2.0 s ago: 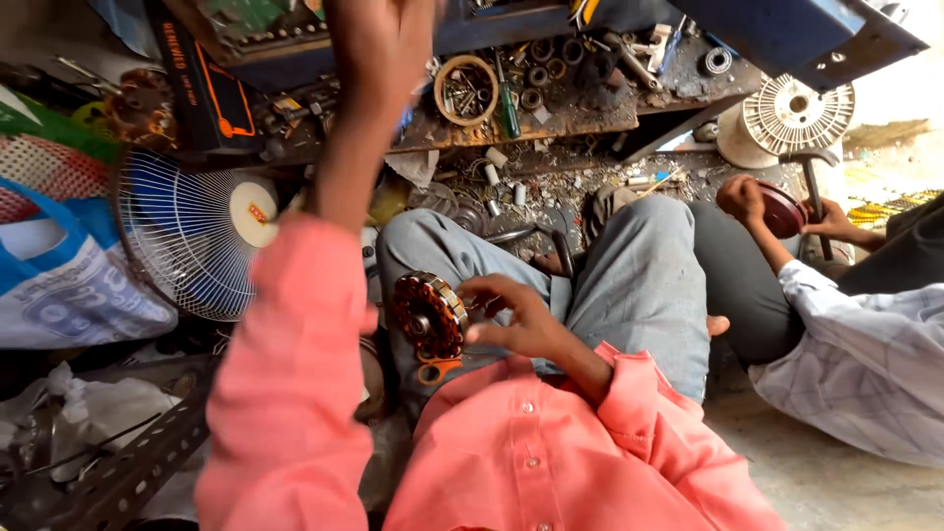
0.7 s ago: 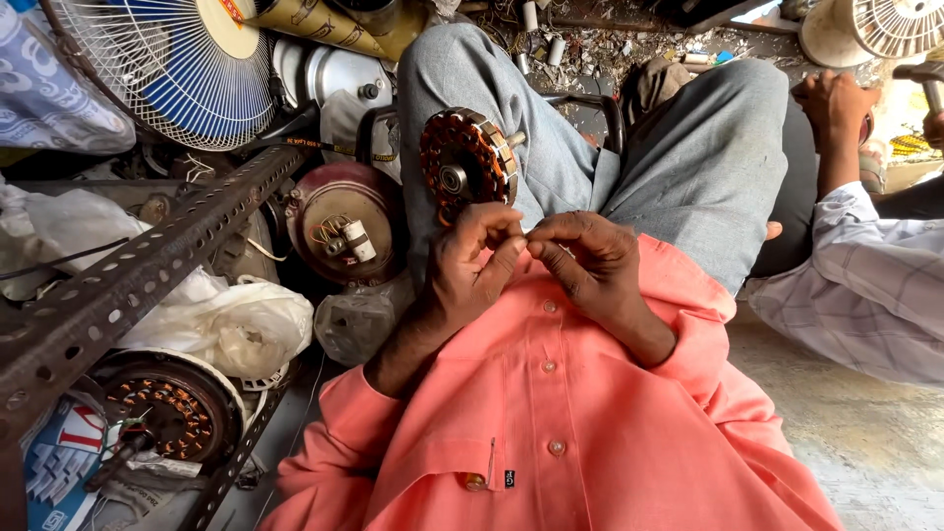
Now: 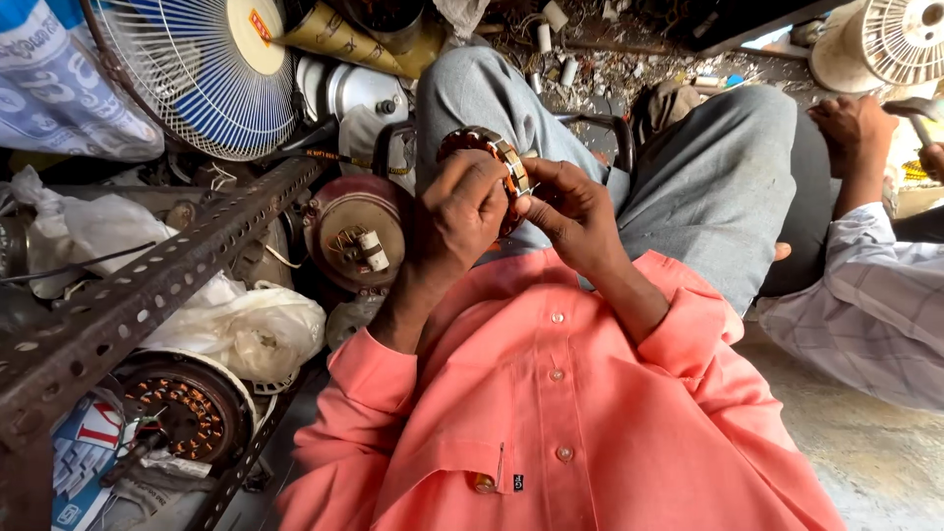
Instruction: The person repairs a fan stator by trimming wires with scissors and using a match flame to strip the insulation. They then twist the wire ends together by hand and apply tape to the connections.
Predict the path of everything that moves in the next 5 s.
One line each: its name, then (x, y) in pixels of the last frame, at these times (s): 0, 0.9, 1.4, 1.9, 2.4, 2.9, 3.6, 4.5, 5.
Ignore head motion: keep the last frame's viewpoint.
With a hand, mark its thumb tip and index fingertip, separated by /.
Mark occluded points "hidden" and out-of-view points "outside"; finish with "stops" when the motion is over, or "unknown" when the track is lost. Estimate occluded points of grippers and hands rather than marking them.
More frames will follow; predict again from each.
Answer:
copper-wound fan stator with shaft: (487, 170) (492, 195) (494, 190) (488, 194) (490, 192) (493, 187) (503, 184) (503, 192) (489, 183)
left hand: (494, 177)/(500, 164) (513, 168)/(504, 149) (497, 165)/(498, 117) (467, 167)/(463, 153) (498, 175)/(501, 166) (490, 186)/(482, 179) (512, 181)/(506, 165) (549, 243)/(527, 125) (531, 221)/(456, 150)
right hand: (520, 205)/(517, 166) (522, 202)/(519, 165) (539, 186)/(542, 140) (520, 151)/(506, 130) (531, 181)/(533, 169) (555, 166)/(555, 165) (542, 169)/(523, 166) (544, 164)/(540, 175) (547, 145)/(533, 133)

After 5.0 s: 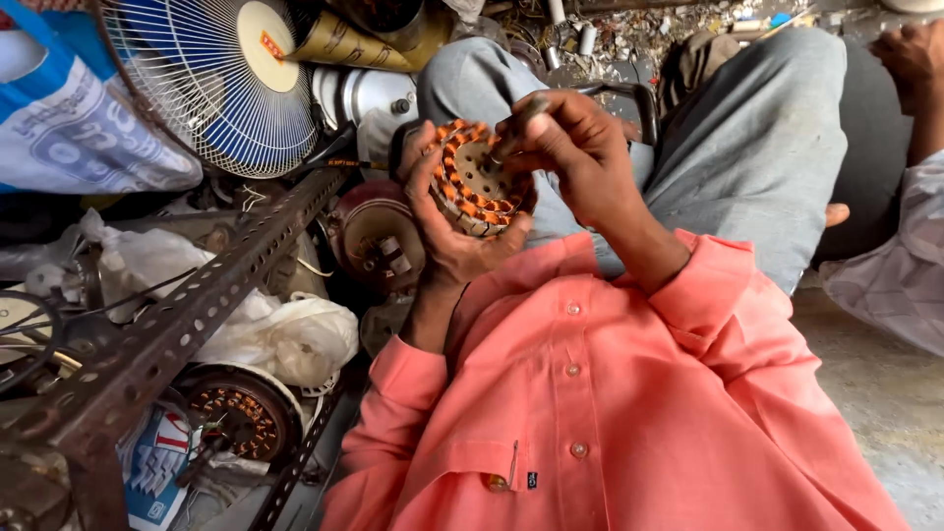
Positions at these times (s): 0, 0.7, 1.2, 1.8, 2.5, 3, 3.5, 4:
copper-wound fan stator with shaft: (476, 178) (481, 151) (479, 150) (497, 197) (517, 219) (529, 221) (510, 229) (550, 277)
left hand: (521, 215)/(429, 152) (486, 187)/(480, 189) (502, 186)/(494, 178) (407, 172)/(511, 123) (405, 195)/(535, 119) (442, 204)/(536, 139) (419, 195)/(536, 144) (472, 287)/(601, 221)
right hand: (533, 130)/(518, 119) (503, 124)/(498, 111) (512, 123)/(503, 114) (576, 186)/(564, 145) (616, 122)/(618, 110) (565, 201)/(588, 161) (641, 117)/(638, 108) (621, 115)/(618, 108)

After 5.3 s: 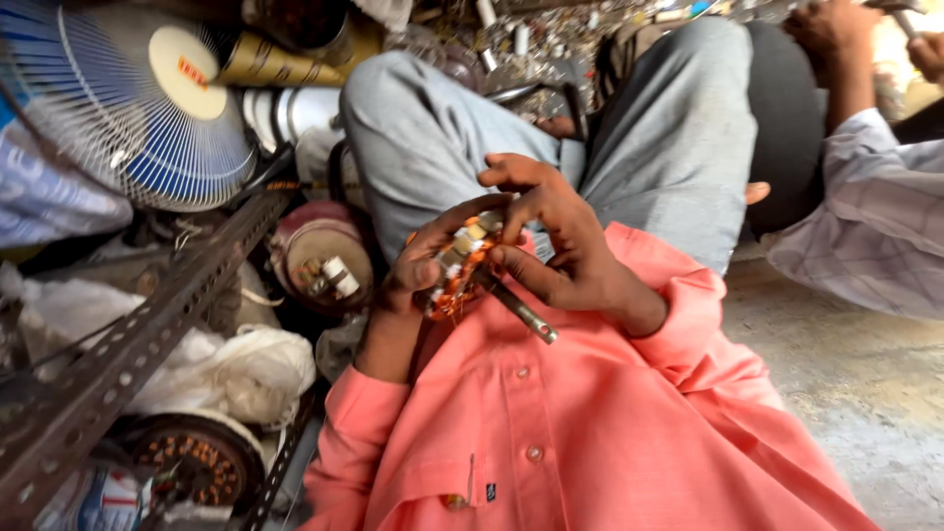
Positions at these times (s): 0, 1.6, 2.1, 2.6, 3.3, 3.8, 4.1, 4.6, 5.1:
copper-wound fan stator with shaft: (465, 267) (521, 247) (520, 234) (524, 233) (523, 224) (525, 224) (524, 222) (522, 224) (527, 229)
left hand: (426, 266)/(499, 200) outside unknown
right hand: (499, 253)/(505, 243) (523, 190)/(516, 203) (519, 183)/(520, 204) (518, 184)/(518, 200) (522, 176)/(513, 188) (523, 173)/(517, 188) (521, 172)/(520, 188) (517, 179)/(518, 196) (523, 179)/(524, 198)

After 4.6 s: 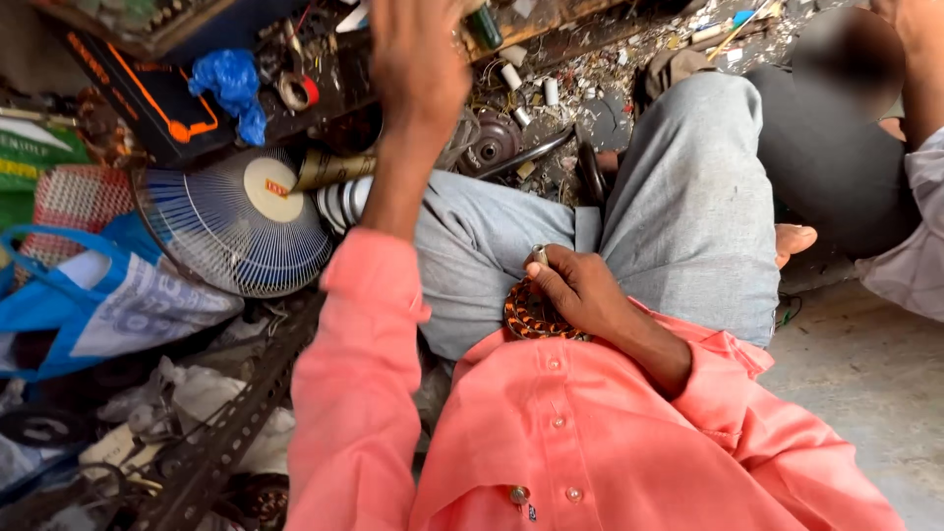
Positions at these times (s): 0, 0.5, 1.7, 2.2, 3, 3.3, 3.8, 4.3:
left hand: (441, 22)/(444, 11) outside (428, 26)/outside (423, 30)/outside (379, 27)/(362, 8) (460, 4)/outside (460, 16)/outside (468, 23)/outside

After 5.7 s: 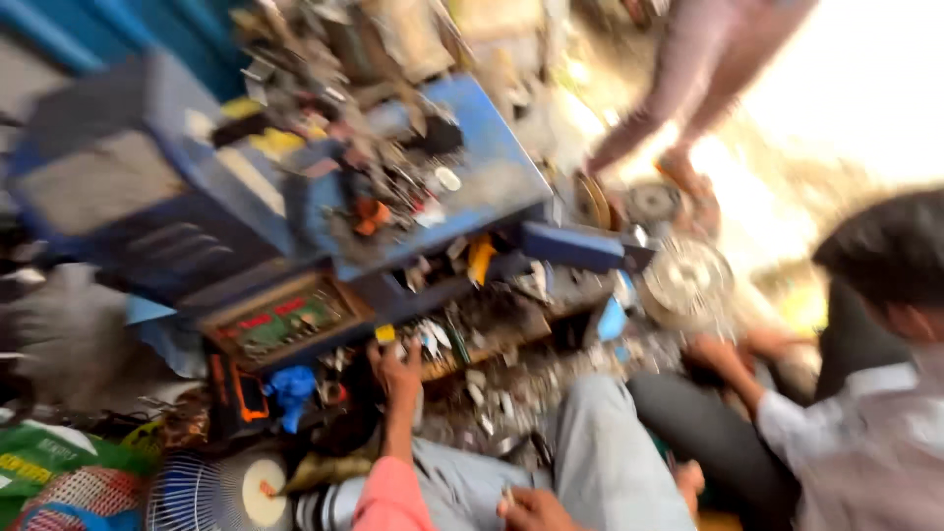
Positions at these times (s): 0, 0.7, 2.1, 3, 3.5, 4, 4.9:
copper-wound fan stator with shaft: (516, 524) outside outside outside outside (515, 527) (515, 527)
yellow matchbox: (385, 335) (369, 347) (426, 418) (423, 415) (429, 414) (481, 453) (509, 466)
left hand: (417, 341)/(396, 338) (399, 359)/(382, 353) (425, 424)/(415, 415) (425, 423)/(413, 414) (432, 421)/(418, 410) (467, 468)/(462, 458) (500, 486)/(489, 462)
right hand: (491, 488)/(499, 503) (504, 495)/(505, 509) (513, 488)/(513, 500) (511, 477)/(513, 489) (514, 478)/(515, 490) (499, 477)/(489, 431) (529, 459)/(519, 443)

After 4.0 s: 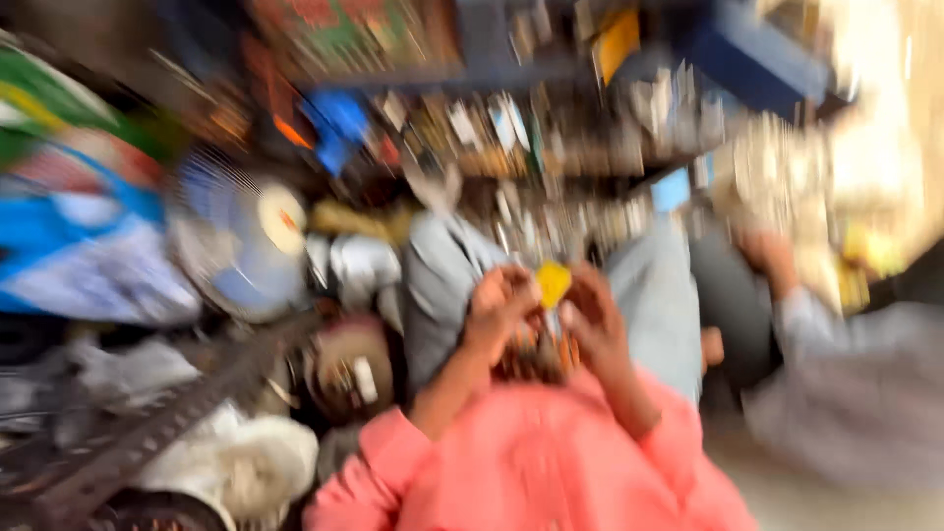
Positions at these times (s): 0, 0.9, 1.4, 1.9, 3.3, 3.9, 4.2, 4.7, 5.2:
yellow matchbox: (553, 283) (591, 310) (591, 303) (600, 312) (578, 337) (570, 347) (571, 342) (570, 335) (564, 340)
left hand: (532, 288)/(527, 277) (580, 323)/(588, 299) (575, 317)/(583, 300) (571, 330)/(575, 313) (570, 345)/(583, 340) (568, 357)/(573, 350) (560, 350)/(578, 347) (561, 356)/(581, 344) (562, 359)/(574, 350)
right hand: (566, 312)/(572, 269) (607, 313)/(600, 295) (612, 307)/(594, 305) (622, 320)/(613, 309) (585, 306)/(564, 309) (568, 313)/(545, 317) (575, 308)/(547, 314) (580, 308)/(549, 309) (568, 313)/(533, 315)

